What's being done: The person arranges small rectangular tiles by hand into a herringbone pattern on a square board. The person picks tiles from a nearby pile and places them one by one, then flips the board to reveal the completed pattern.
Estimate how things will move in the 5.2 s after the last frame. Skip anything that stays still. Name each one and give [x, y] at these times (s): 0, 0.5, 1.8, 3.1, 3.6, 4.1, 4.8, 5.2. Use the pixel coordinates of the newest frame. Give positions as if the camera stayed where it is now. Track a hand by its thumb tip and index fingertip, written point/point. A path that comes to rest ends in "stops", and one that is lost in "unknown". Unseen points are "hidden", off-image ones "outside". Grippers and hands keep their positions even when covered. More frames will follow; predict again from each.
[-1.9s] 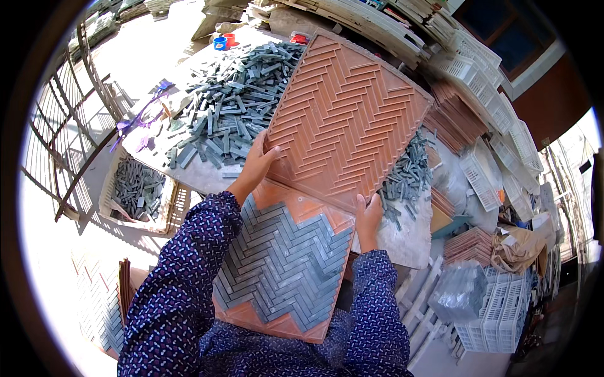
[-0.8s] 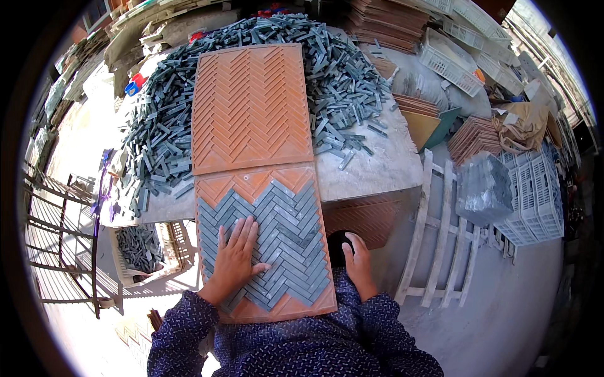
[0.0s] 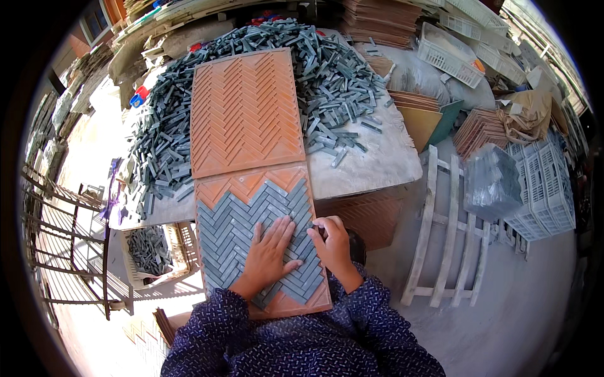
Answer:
small gray-green rectangular tile: [312, 232] [320, 243] [314, 241] [312, 246] [308, 249] hidden hidden hidden
left hand: [301, 263]/[291, 223] [306, 263]/[294, 223] [305, 276]/[297, 236] [308, 280]/[300, 244] [312, 281]/[302, 243] [297, 278]/[277, 238] [250, 260]/[225, 229] [253, 259]/[228, 228]
right hand: [310, 231]/[315, 224] [327, 260]/[329, 257] [321, 238]/[325, 232] [321, 241]/[320, 235] [318, 243]/[319, 237] [348, 237]/[347, 232] [318, 223]/[318, 216] [241, 201]/[240, 184]

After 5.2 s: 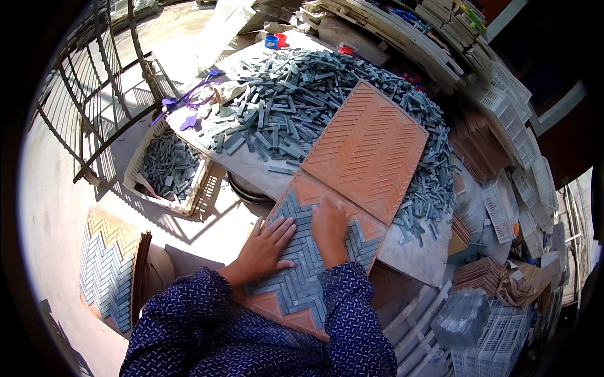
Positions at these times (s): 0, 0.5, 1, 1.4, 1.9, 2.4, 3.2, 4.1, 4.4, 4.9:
left hand: [295, 265]/[293, 225] [240, 239]/[232, 208] [233, 269]/[233, 248] [238, 289]/[245, 273] [247, 316]/[259, 295] [245, 313]/[258, 295] [249, 314]/[261, 295] [253, 319]/[268, 309] [269, 322]/[285, 316] [279, 322]/[297, 315]
right hand: [316, 211]/[325, 198] [343, 228]/[342, 226] [281, 296]/[282, 292] [270, 303]/[272, 299] [353, 234]/[353, 226] [351, 225]/[348, 217] [308, 319]/[308, 313] [299, 320]/[301, 315] [314, 309]/[314, 300] [376, 238]/[376, 233]

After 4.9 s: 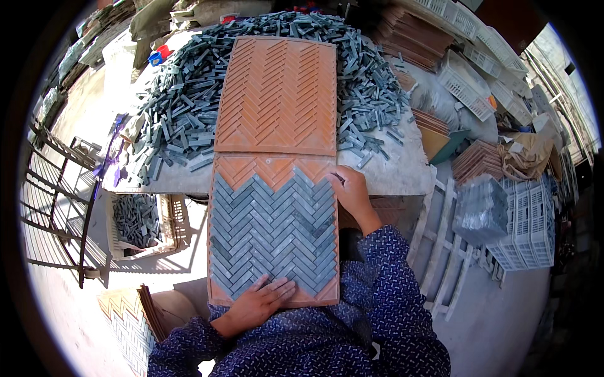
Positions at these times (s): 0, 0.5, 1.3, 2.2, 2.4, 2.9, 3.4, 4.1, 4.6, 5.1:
small gray-green rectangular tile: hidden hidden [348, 207] [326, 288] [323, 292] [325, 288] [325, 288] hidden hidden hidden
small gray-green rectangular tile: hidden hidden hidden hidden hidden hidden hidden hidden [333, 184] [354, 202]
left hand: [279, 307]/[292, 292] [286, 303]/[300, 287] [282, 306]/[293, 286] [277, 304]/[290, 286] [277, 305]/[290, 286] [296, 309]/[308, 284] [293, 310]/[304, 286] [261, 284]/[260, 254] [237, 277]/[230, 247] [250, 275]/[248, 248]
right hand: [328, 177]/[326, 172] [303, 166]/[301, 162] [356, 195]/[356, 194] [328, 291]/[336, 278] [322, 293]/[332, 280] [312, 299]/[335, 272] [315, 301]/[335, 275] [335, 215]/[349, 195] [347, 172]/[352, 171] [367, 192]/[367, 190]

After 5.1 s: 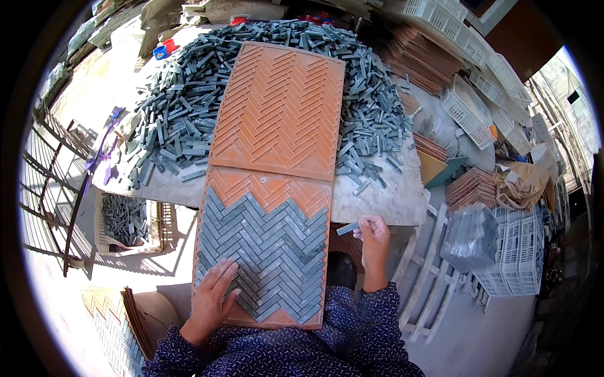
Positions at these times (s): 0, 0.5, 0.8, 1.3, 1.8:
small gray-green rectangular tile: [347, 229] [362, 197] stops
left hand: [236, 293]/[236, 266] [208, 276]/[205, 250] [208, 279]/[205, 255] [200, 279]/[199, 256] [286, 242]/[292, 205]
right hand: [361, 219]/[361, 217] [286, 233]/[299, 199] [276, 241]/[285, 203] [347, 259]/[348, 248] [346, 283]/[346, 276]

